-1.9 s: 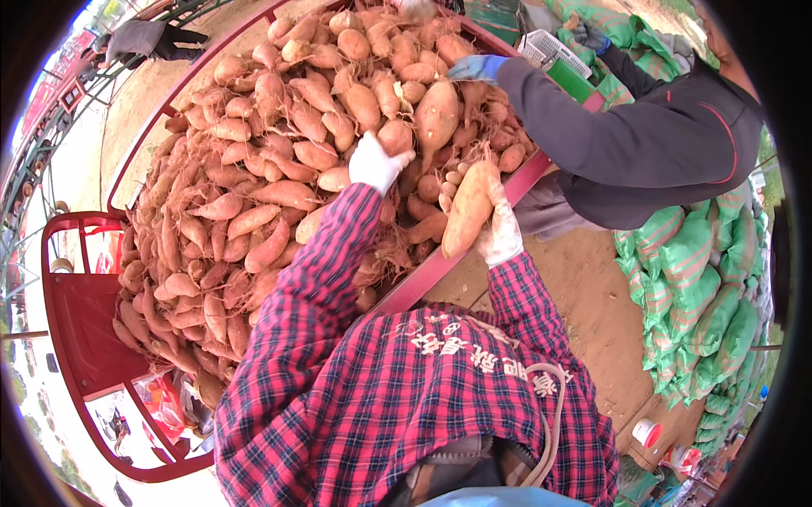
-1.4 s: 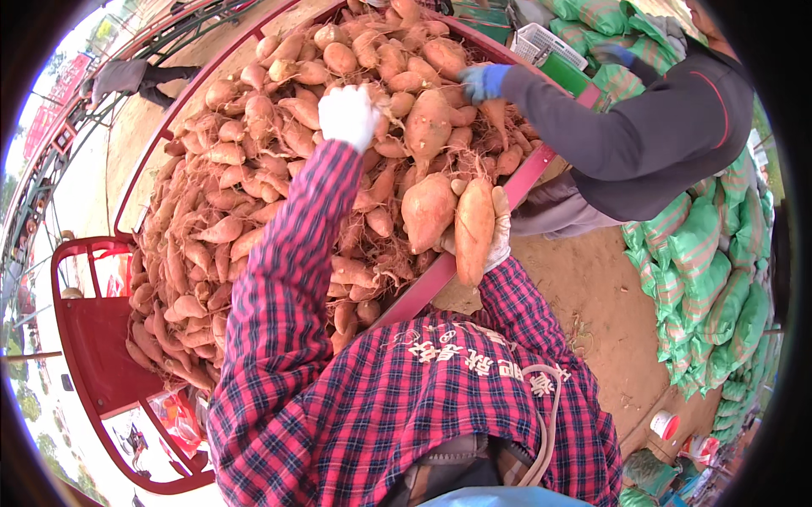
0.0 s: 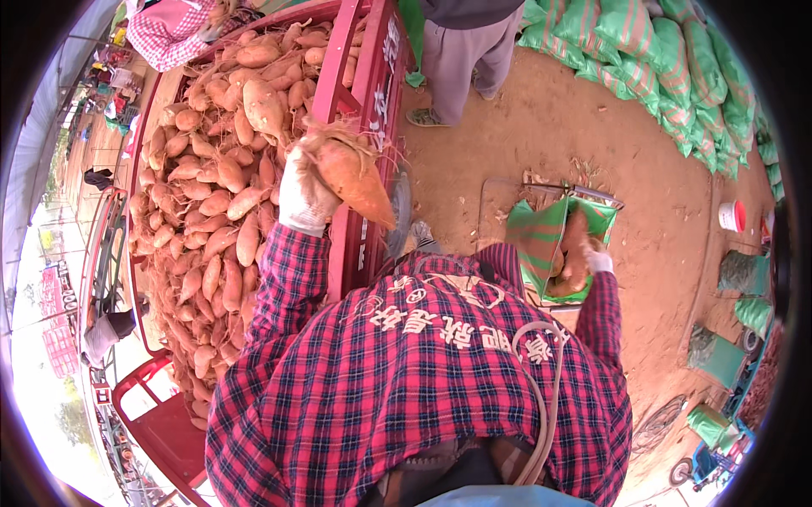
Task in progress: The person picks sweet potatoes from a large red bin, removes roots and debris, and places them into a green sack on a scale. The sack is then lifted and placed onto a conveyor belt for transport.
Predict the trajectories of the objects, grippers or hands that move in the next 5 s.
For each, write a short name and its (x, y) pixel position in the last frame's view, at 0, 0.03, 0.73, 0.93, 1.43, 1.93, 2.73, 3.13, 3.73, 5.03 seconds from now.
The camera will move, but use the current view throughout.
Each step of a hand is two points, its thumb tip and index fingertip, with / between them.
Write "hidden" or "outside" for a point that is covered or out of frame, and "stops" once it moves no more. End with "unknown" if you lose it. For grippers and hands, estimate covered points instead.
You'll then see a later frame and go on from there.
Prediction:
tapered sweet potato with roots: (353, 177) (359, 180) (309, 206) (311, 199) (395, 126) (458, 110) (567, 229) hidden hidden hidden
large pale sweet potato: (264, 108) (264, 108) (264, 108) (264, 108) (291, 53) (371, 108) (527, 199) stops
left hand: (298, 140)/(324, 125) (307, 139)/(331, 125) (242, 203)/(251, 189) (238, 213)/(245, 208) (312, 71)/(263, 58) (413, 137)/(362, 71) (510, 214)/(506, 203) (443, 200)/(440, 175) (221, 379)/(216, 385) (195, 376)/(190, 361)
right hand: (591, 230)/(589, 226) (579, 225)/(583, 221) (322, 233)/(309, 191) (336, 213)/(314, 181) (429, 125)/(388, 108) (485, 104)/(432, 87) (551, 229)/(552, 232) (519, 122)/(507, 117) (319, 194)/(313, 190) (205, 341)/(206, 323)

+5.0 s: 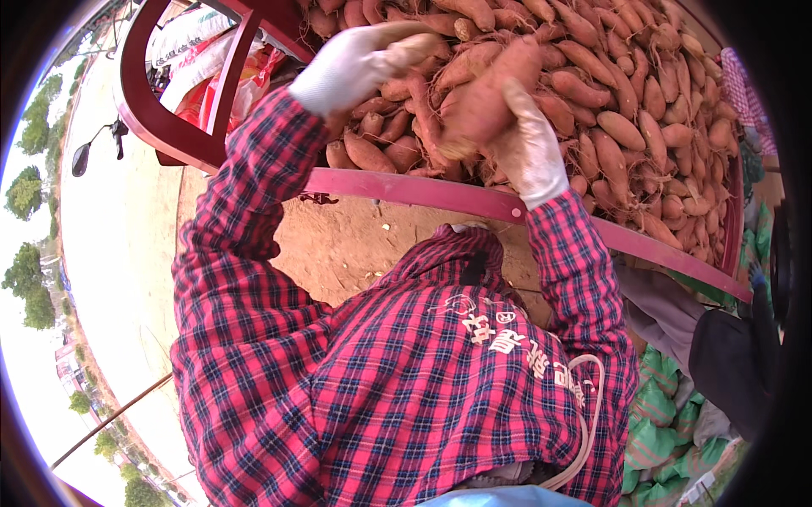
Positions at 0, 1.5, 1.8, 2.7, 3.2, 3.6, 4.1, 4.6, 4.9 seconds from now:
long reddish sweet potato: (492, 95) (605, 233) (605, 252) (573, 289) (496, 386) (513, 373) hidden hidden hidden
round tan sweet potato: hidden (561, 176) (572, 191) (550, 318) (537, 359) hidden hidden hidden hidden
oblong reddish sweet potato: hidden hidden hidden (590, 266) (516, 367) (534, 350) hidden hidden hidden
left hand: (416, 46)/(412, 31) (392, 191)/(387, 189) (377, 196)/(389, 190) (608, 276)/(637, 259) (552, 295)/(574, 291) (536, 243)/(555, 241) (528, 198)/(544, 188) (562, 222)/(584, 218) (596, 192)/(625, 180)
right hand: (520, 93)/(497, 76) (645, 192)/(605, 148) (648, 238)/(623, 190) (601, 315)/(597, 265) (505, 414)/(520, 390) (511, 352)/(509, 356) (531, 345)/(529, 353) (538, 355)/(533, 361) (559, 355)/(552, 362)

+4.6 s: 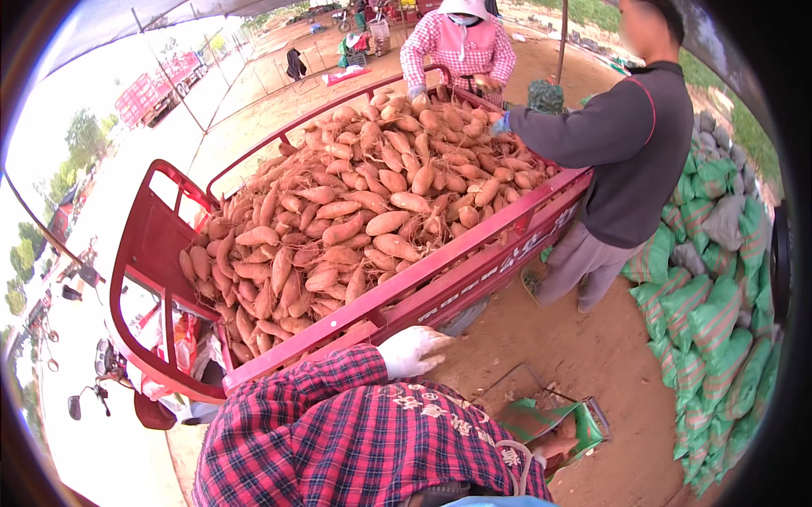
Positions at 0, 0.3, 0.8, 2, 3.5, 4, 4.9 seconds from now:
thick reddish sweet potato: hidden hidden hidden (224, 229) (527, 345) (561, 414) (546, 412)
left hand: (439, 359)/(451, 342) (428, 335)/(438, 309) (262, 295)/(249, 287) (230, 235)/(221, 218) (387, 249)/(387, 212) (374, 233)/(374, 201) (353, 229)/(353, 198)
right hand: (549, 419)/(551, 426) (562, 404)/(563, 411) (434, 267)/(431, 256) (402, 284)/(398, 275) (549, 363)/(536, 352) (563, 414)/(571, 434) (536, 411)/(574, 410)

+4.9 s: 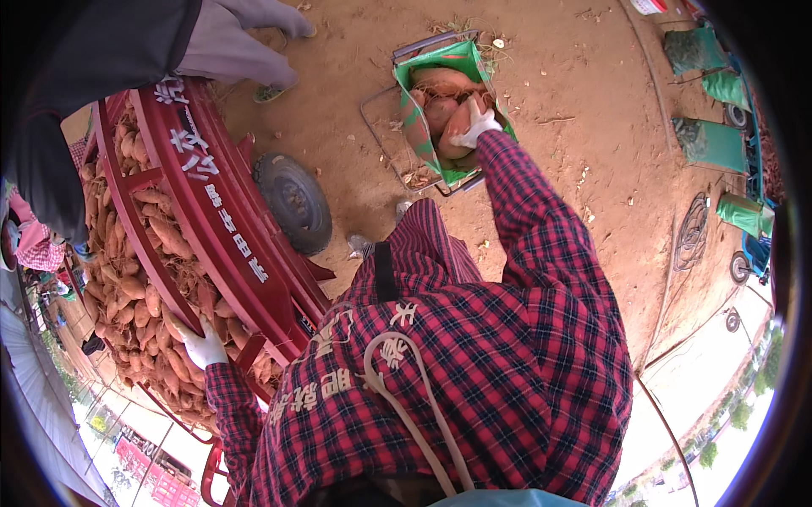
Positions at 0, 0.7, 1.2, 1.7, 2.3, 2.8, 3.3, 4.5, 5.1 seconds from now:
thick reddish sweet potato: (459, 129) (450, 136) (473, 180) stops
large oval sweet potato: hidden hidden hidden hidden hidden hidden hidden (168, 377) (519, 145)
left hand: (199, 316)/(168, 314) (202, 309)/(168, 307) (217, 294)/(182, 293) (232, 339)/(209, 337) (265, 451)/(245, 461) (266, 456)/(245, 458) (267, 466)/(248, 459) (185, 365)/(199, 324) (187, 318)/(152, 315)
right hand: (451, 140)/(474, 98) (457, 152)/(475, 109) (453, 131)/(454, 106) (175, 272)/(167, 270) (192, 309)/(187, 309) (200, 314)/(193, 319) (202, 316)/(195, 318) (192, 333)/(174, 293) (490, 131)/(535, 91)

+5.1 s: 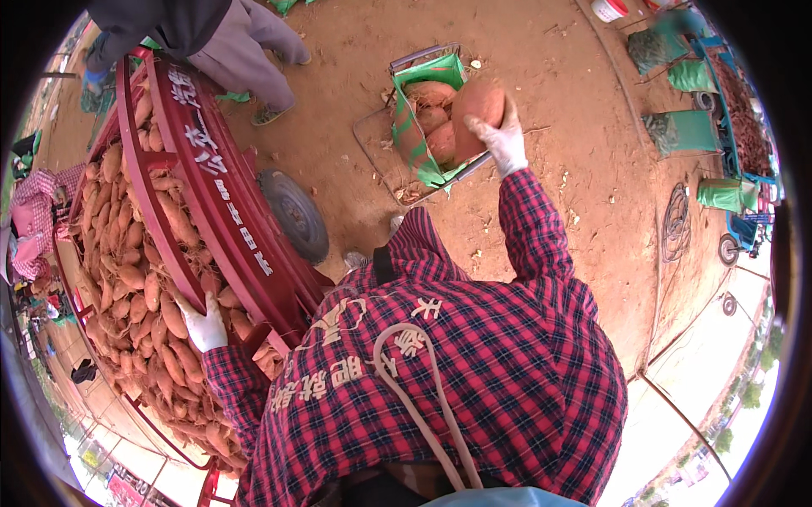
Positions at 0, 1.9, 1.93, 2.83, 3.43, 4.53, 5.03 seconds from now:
large oval sweet potato: (477, 117) (457, 225) stops
left hand: (202, 291)/(168, 287) (230, 272)/(191, 274) (231, 275)/(192, 277) (290, 350)/(258, 362) (289, 352)/(267, 362) (355, 449)/(343, 447) (221, 338)/(191, 334)
right hand: (455, 112)/(492, 83) (386, 114)/(382, 101) (385, 115)/(380, 103) (440, 147)/(439, 147) (396, 142)/(398, 141) (393, 298)/(394, 288) (408, 277)/(410, 267)

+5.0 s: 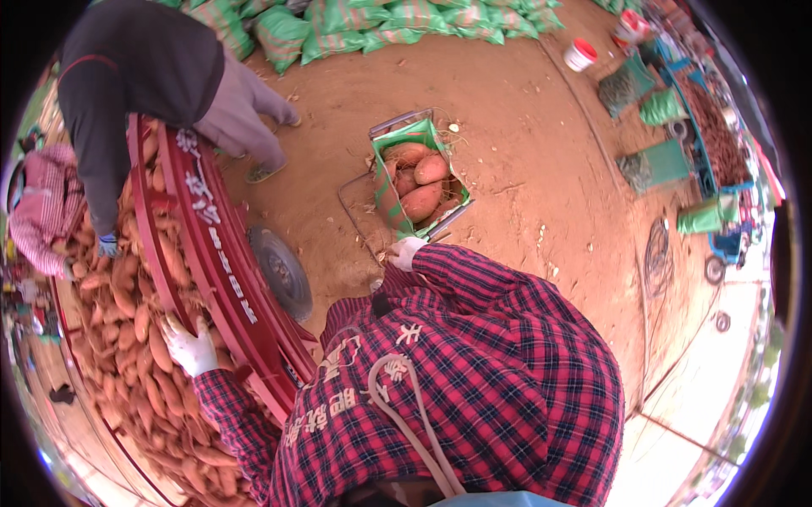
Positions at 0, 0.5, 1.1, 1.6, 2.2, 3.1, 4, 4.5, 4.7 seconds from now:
left hand: (195, 320)/(165, 311) (166, 233)/(138, 223) (243, 117)/(226, 97) (255, 106)/(240, 87) (253, 106)/(238, 86) (194, 182)/(173, 169) (174, 220)/(144, 213) stops
right hand: (389, 259)/(391, 253) (426, 248)/(437, 246) (412, 265)/(420, 267) (408, 268)/(416, 270) (401, 272)/(409, 274) (398, 274)/(406, 278) (405, 276)/(416, 279) stops

